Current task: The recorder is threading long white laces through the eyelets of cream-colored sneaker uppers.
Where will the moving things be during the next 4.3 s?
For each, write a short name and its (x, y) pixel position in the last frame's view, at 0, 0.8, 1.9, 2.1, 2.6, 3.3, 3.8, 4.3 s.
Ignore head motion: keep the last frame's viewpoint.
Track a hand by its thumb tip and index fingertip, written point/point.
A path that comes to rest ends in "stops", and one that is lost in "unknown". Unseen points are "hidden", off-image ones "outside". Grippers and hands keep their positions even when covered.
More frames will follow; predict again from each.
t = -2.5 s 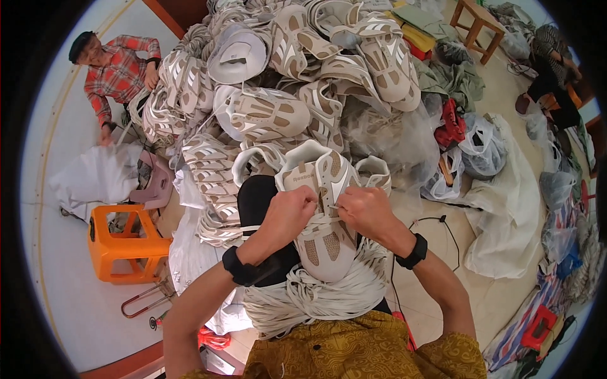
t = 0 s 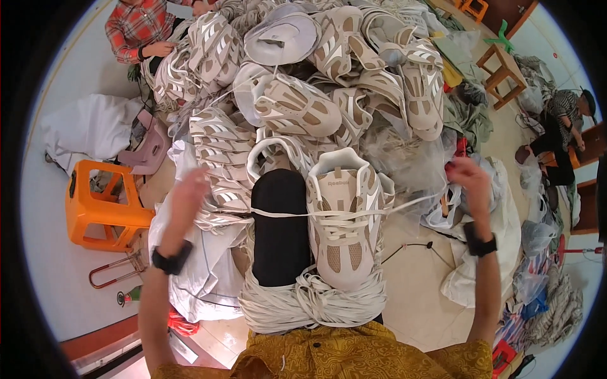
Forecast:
white shoelace: (340, 218) (336, 219) (336, 221) (334, 219) (338, 217) (338, 217) (338, 220) (329, 225)
left hand: (197, 191)/(198, 178) (299, 217)/(296, 213) (257, 202)/(257, 199) (251, 195)/(252, 191) (152, 161)/(156, 152) (77, 213)/(82, 207) (299, 201)/(301, 195) (310, 216)/(312, 211)
right hand: (455, 178)/(456, 170) (368, 212)/(369, 209) (384, 227)/(382, 222) (393, 208)/(386, 204) (511, 166)/(506, 158) (569, 200)/(567, 195) (370, 201)/(363, 195) (337, 225)/(333, 221)

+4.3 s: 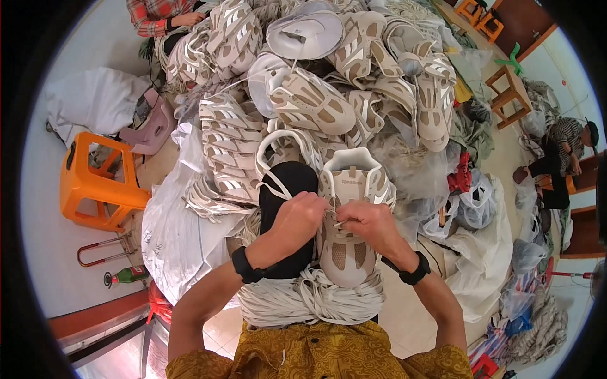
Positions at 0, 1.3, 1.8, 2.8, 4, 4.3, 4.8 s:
white shoelace: (339, 222) (341, 224) (348, 223) (348, 224) (349, 211) (348, 213) (350, 216)
cream and tan sneaker upper: (349, 216) (339, 217) (337, 215) (334, 218) (350, 214) stops
left hand: (320, 211)/(323, 206) (325, 211)/(319, 209) (349, 205)/(347, 201) (317, 239)/(320, 240) (154, 151)/(156, 143) (324, 214)/(331, 204) (330, 214)/(333, 209)
right hand: (347, 222)/(343, 217) (363, 227)/(364, 221) (365, 215)/(369, 215) (361, 232)/(368, 222) (526, 188)/(521, 190) (484, 180)/(476, 184) (410, 202)/(405, 206)

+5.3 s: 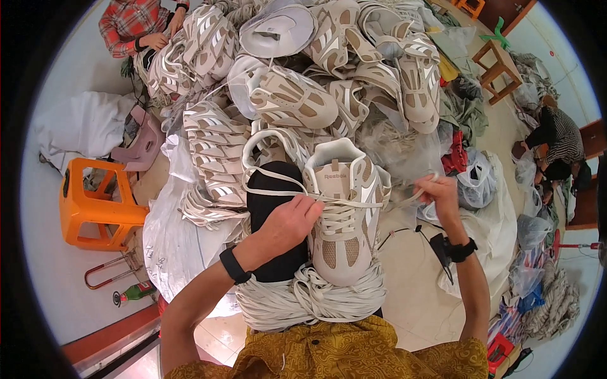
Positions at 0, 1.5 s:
white shoelace: (338, 208) (420, 174)
left hand: (313, 217)/(316, 208) outside
right hand: (424, 179)/(418, 184) (579, 109)/(572, 102)

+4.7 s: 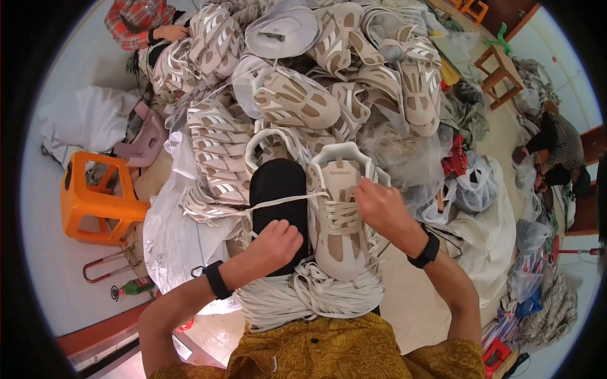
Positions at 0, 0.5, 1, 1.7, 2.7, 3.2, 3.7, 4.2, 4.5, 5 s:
white shoelace: (340, 208) (337, 211) (338, 211) (334, 214) (335, 214) (337, 212) (338, 214) stops
left hand: (287, 248)/(293, 238) (326, 194)/(330, 187) (326, 195)/(327, 189) (318, 194)/(324, 190) (320, 197)/(325, 194) (324, 199)/(329, 191) (324, 196)/(328, 189) (322, 196)/(331, 184) (324, 197)/(331, 185) (326, 193)/(332, 185)
right hand: (363, 199)/(363, 197) (351, 196)/(354, 195) (350, 197)/(350, 197) (348, 200)/(350, 200) (343, 198)/(344, 196) (342, 199)/(343, 192) (340, 196)/(338, 188) (342, 196)/(344, 187) (342, 195)/(339, 172) (346, 196)/(340, 171)

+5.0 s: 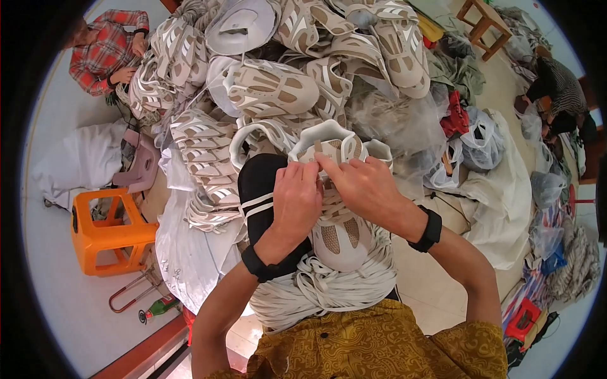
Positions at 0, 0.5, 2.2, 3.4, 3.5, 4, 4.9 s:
white shoelace: (331, 205) (332, 205) (331, 200) (331, 204) (331, 204) (336, 195) (328, 191)
left hand: (315, 181)/(318, 171) (315, 181)/(319, 170) (311, 185)/(314, 175) (313, 185)/(314, 177) (313, 184)/(313, 177) (317, 181)/(319, 177) (108, 230)/(106, 228)
right hand: (337, 180)/(323, 155) (339, 177)/(315, 155) (333, 170)/(312, 154) (329, 171)/(301, 146) (330, 169)/(299, 144) (373, 152)/(344, 125) (473, 117)/(457, 72)

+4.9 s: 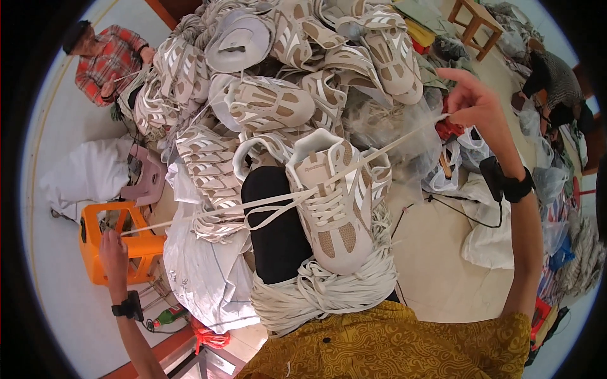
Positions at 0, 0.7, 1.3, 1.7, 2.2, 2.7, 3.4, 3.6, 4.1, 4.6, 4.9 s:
left hand: (118, 240)/(116, 237) (131, 278)/(128, 277) (138, 246)/(136, 245) (143, 242)/(140, 230) (314, 197)/(313, 196) (303, 200)/(309, 197) (312, 205)/(310, 205) (315, 199)/(311, 196) (311, 196)/(308, 188) (308, 192)/(308, 197) (313, 187)/(311, 187)
right hand: (457, 117)/(437, 74) (500, 69)/(490, 47) (562, 121)/(559, 114) (490, 151)/(488, 145) (347, 179)/(339, 177) (337, 185)/(325, 174) (338, 182)/(319, 166) (355, 184)/(339, 167) (354, 185)/(338, 171) (348, 167)/(351, 174) (366, 158)/(373, 168)

